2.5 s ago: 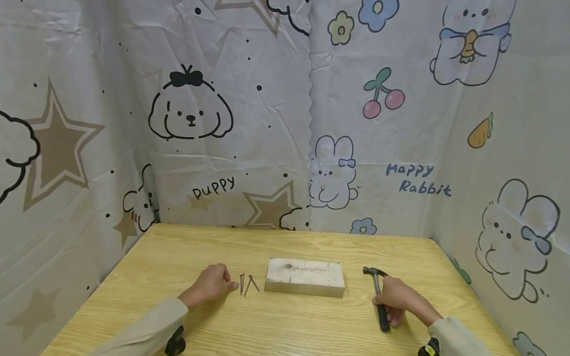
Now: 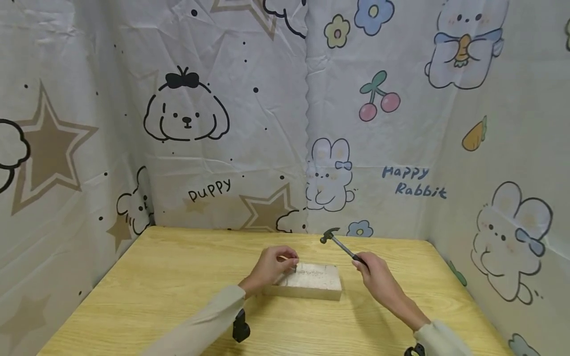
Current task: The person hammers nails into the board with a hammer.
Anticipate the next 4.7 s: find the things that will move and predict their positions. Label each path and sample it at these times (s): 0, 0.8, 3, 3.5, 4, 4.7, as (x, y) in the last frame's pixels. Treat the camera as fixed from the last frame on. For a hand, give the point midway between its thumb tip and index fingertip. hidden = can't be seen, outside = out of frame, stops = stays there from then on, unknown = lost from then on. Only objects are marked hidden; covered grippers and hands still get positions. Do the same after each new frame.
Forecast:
claw hammer with black grip: (345, 248) (331, 243) (328, 233) (323, 242) (318, 251) (319, 253)
right hand: (351, 262) (337, 253) (331, 251) unknown

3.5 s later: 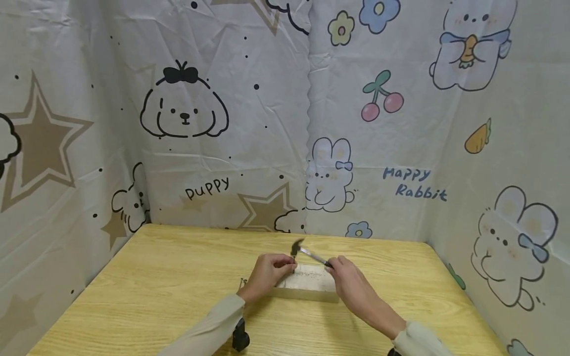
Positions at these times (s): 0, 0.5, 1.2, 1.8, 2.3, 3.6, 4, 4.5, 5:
claw hammer with black grip: (324, 244) (318, 253) (319, 255) (336, 253) (335, 267) (342, 262) stops
metal nail: (240, 284) (240, 284) (240, 284) (240, 284) (240, 284) (240, 284) (241, 286) (245, 264) (296, 249)
left hand: (295, 262) (296, 263) (296, 263) (296, 262) (295, 261) (242, 270) (240, 283) (249, 256) (296, 241)

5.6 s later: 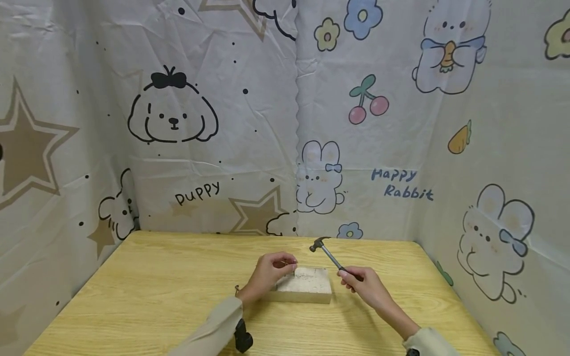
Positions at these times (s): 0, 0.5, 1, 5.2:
claw hammer with black grip: (335, 261) (332, 258) (323, 256) (317, 261)

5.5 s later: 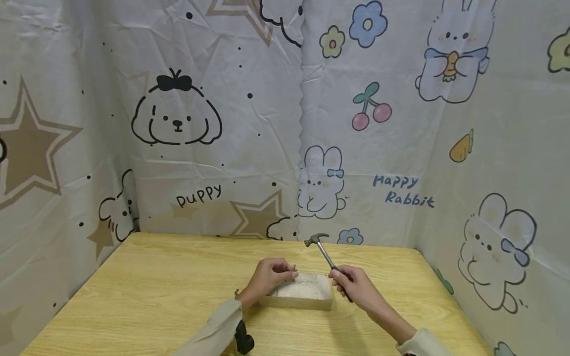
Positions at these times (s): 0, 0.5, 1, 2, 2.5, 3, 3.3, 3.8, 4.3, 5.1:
claw hammer with black grip: (330, 264) (331, 277) (335, 271) (335, 270) (336, 270) (342, 265) stops
metal nail: hidden hidden (244, 300) (243, 299) (243, 297) (248, 269) (270, 273) (286, 278) (285, 271) (301, 272)
left hand: (296, 271) (295, 269) (268, 255) (241, 289) (237, 292) (244, 262) (268, 266) (283, 273) (287, 271) (305, 259)
right hand: (326, 271) (324, 285) (331, 280) (338, 280) (339, 280) (345, 277) (343, 276) (345, 276) (345, 276) (341, 274)

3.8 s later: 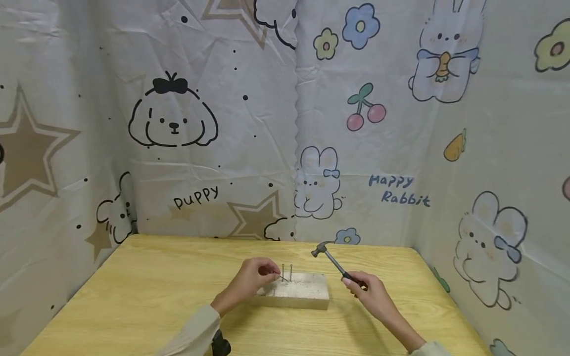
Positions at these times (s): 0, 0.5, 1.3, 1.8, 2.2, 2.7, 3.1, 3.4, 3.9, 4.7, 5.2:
claw hammer with black grip: (338, 266) (338, 265) (335, 264) (335, 263) (332, 262) (331, 256) (333, 245) (331, 247) (325, 257) (322, 268) (326, 256)
metal nail: (282, 278) (281, 271) (298, 271) stops
left hand: (279, 273) (284, 271) (302, 259) (301, 264) (302, 264) (300, 267) stops
right hand: (341, 276) (341, 275) (337, 273) (338, 272) (335, 271) (336, 267) (335, 259) (336, 259) (333, 267) (331, 272) (333, 267)

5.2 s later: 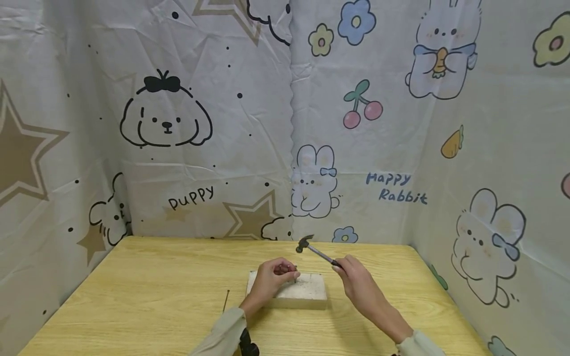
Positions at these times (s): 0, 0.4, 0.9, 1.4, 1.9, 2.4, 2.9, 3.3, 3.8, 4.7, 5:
claw hammer with black grip: (323, 256) (324, 263) (336, 259) (336, 257) (335, 273) (331, 279) (331, 284) (334, 284) (338, 271) (336, 270) (334, 266)
metal nail: (225, 301) (225, 301) (225, 301) (225, 301) (225, 301) (225, 301) (225, 295) (230, 279) (276, 250) (301, 270) (301, 271)
left hand: (297, 270) (298, 270) (297, 267) (297, 268) (261, 244) (230, 294) (225, 295) (234, 272) (275, 245) (303, 264) (303, 265)
right hand: (331, 267) (332, 274) (340, 272) (340, 270) (330, 279) (323, 284) (324, 290) (327, 290) (333, 277) stops

